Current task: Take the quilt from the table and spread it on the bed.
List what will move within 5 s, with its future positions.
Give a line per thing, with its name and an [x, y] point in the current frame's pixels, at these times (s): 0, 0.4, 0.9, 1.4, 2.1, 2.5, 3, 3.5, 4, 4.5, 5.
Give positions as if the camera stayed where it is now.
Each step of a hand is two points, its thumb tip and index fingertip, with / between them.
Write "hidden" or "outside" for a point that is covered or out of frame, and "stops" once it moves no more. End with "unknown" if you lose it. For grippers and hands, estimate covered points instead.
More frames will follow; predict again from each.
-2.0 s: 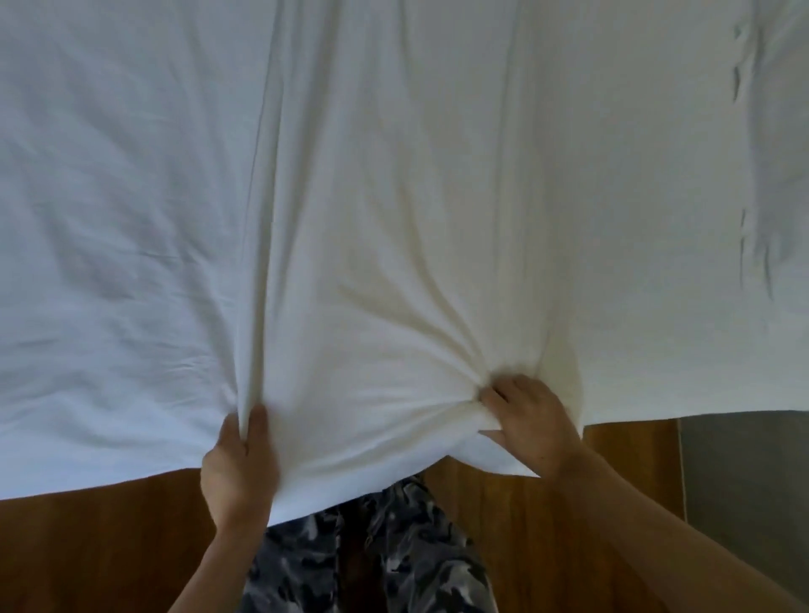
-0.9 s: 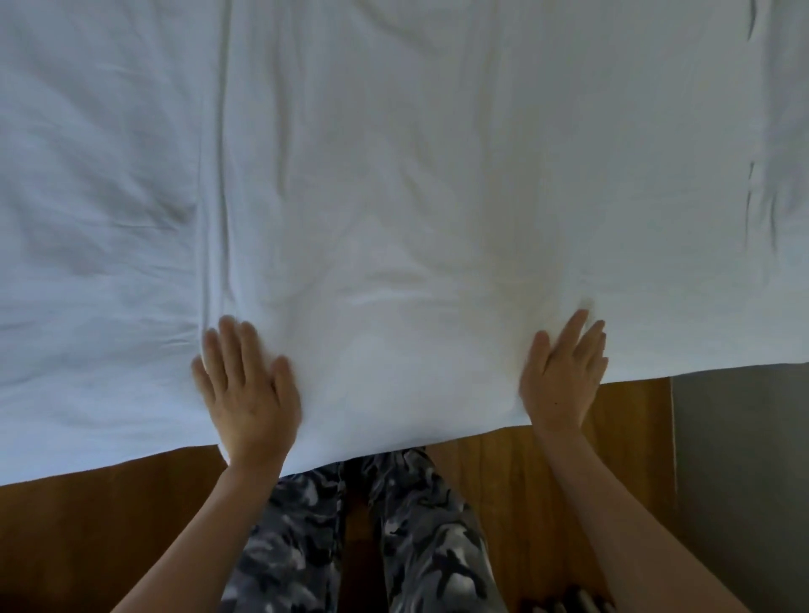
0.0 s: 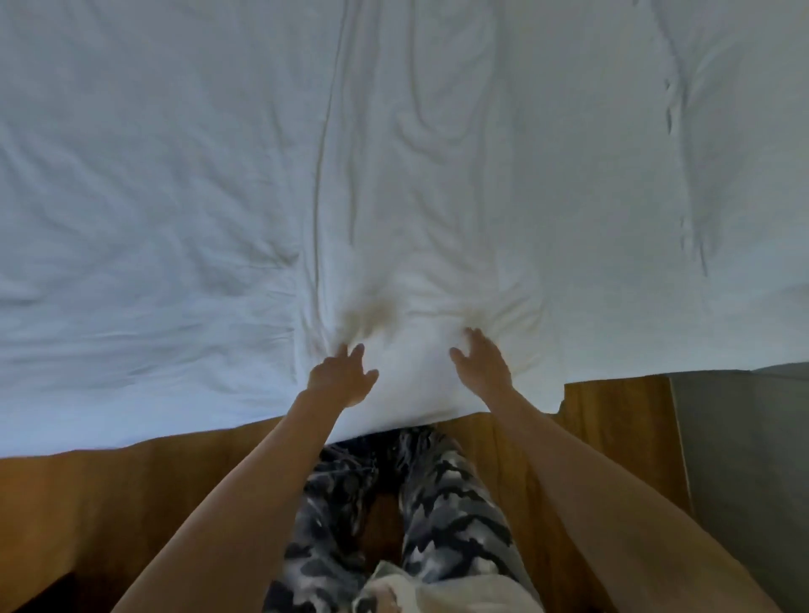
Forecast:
left hand: [373, 367]/[357, 338] [286, 500]/[273, 457] outside outside outside outside outside outside outside outside outside
right hand: [454, 346]/[468, 327] [352, 482]/[369, 411] outside outside outside outside outside outside outside outside outside

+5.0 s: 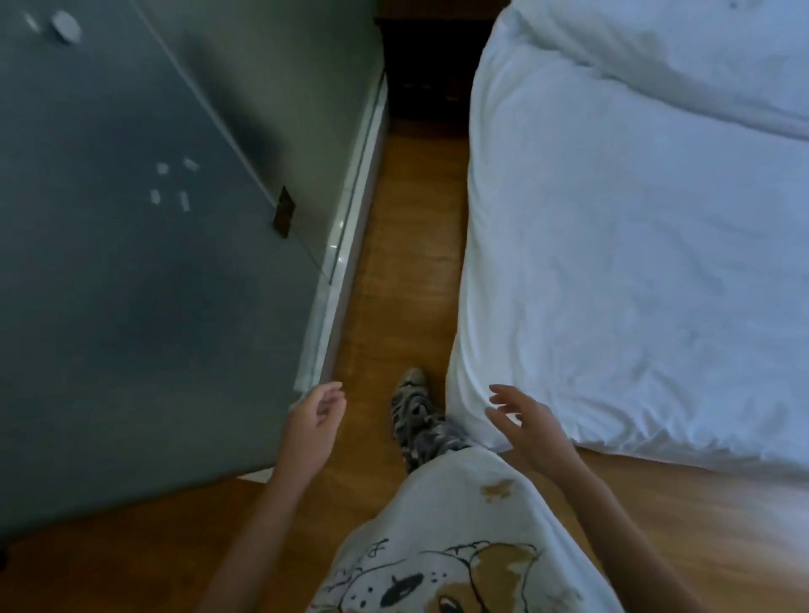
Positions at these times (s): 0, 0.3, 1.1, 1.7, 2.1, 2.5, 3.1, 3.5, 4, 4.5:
white quilt: [645, 246] [645, 246] [645, 246] [645, 246] [575, 65] [565, 64] [581, 104] [568, 134] [557, 124] [540, 110]
left hand: [341, 396]/[345, 385] [352, 245]/[356, 241] outside outside [564, 26]/[590, 10] [562, 28]/[556, 21] [494, 112]/[502, 110] [477, 155]/[479, 165] [490, 71]/[478, 67] [469, 57]/[471, 60]
right hand: [485, 410]/[487, 390] [441, 246]/[446, 238] outside/[495, 27] outside [579, 40]/[610, 33] [579, 57]/[581, 45] [554, 122]/[555, 115] [536, 150]/[541, 150] [520, 135]/[531, 152] [522, 148]/[512, 155]

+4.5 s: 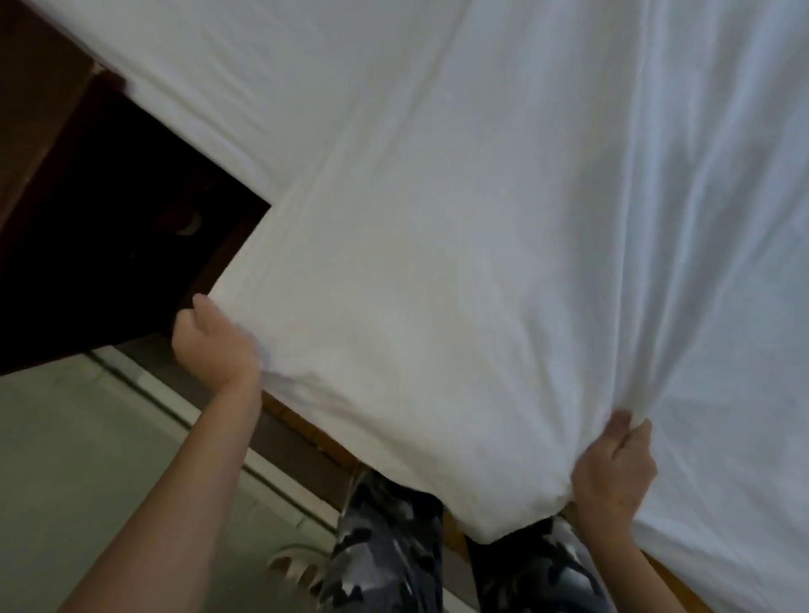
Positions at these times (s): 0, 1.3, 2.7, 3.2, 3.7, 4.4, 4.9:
white quilt: [544, 278] [788, 113] [720, 159] [627, 242] [690, 193] outside [789, 31]
left hand: [210, 307]/[233, 323] [626, 1]/outside outside [518, 398]/[540, 396] outside outside outside
right hand: [628, 416]/[609, 431] outside outside [670, 295]/[713, 287] [779, 86]/outside outside outside

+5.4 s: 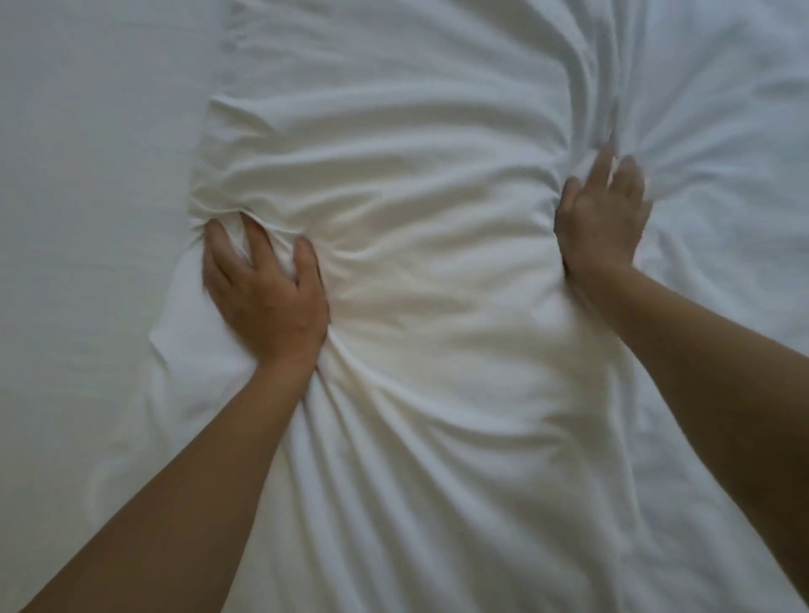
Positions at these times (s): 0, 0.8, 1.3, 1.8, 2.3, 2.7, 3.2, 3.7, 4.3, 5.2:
white quilt: [480, 291] outside outside outside outside outside outside outside outside outside
left hand: [292, 236]/[242, 218] outside outside outside outside outside outside outside outside outside
right hand: [581, 178]/[616, 145] outside outside outside outside outside outside outside outside outside

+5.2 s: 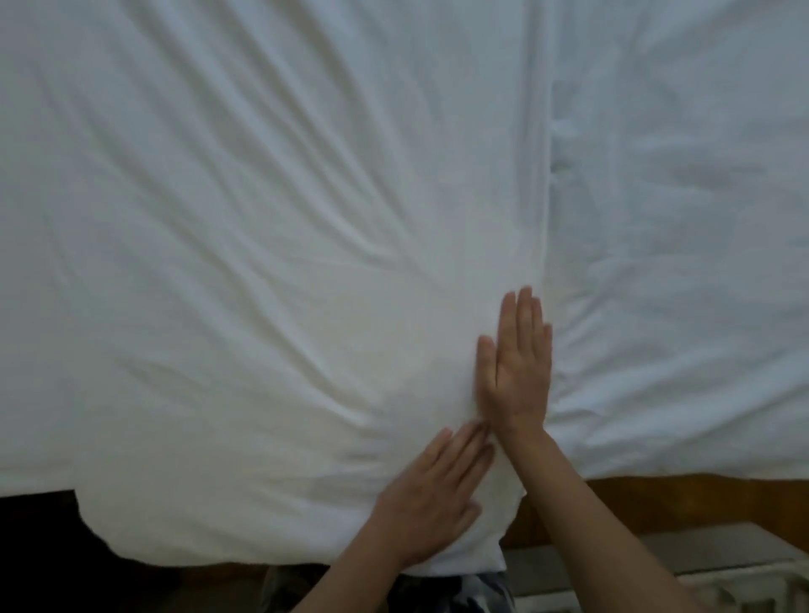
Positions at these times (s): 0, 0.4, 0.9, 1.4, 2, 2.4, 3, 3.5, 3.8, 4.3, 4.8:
white quilt: [442, 253] [475, 279] [679, 263] outside outside outside outside outside outside outside outside
left hand: [473, 501]/[478, 442] [483, 496]/[482, 476] [639, 331]/[619, 283] outside outside outside outside outside outside outside outside
right hand: [487, 334]/[512, 294] [483, 329]/[506, 286] [735, 323]/[756, 292] outside outside outside outside outside outside outside outside

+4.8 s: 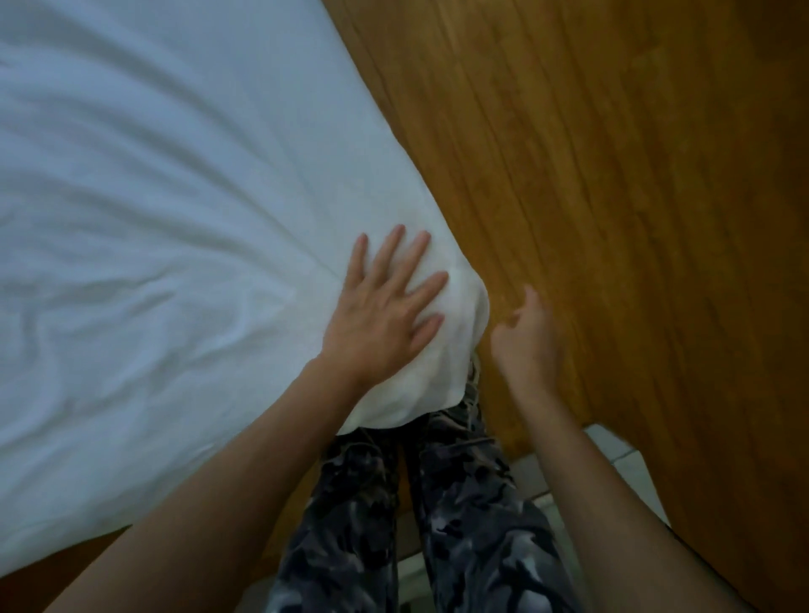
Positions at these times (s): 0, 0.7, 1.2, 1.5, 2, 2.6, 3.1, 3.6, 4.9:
white quilt: [190, 234] [199, 232] outside hidden hidden hidden hidden outside outside
left hand: [435, 311]/[433, 273] [348, 219]/[324, 167] [440, 469]/[434, 446] [207, 611]/[220, 549] unknown
right hand: [497, 321]/[514, 289] [414, 371]/[412, 368] [408, 320]/[417, 276] [233, 422]/[245, 328] unknown

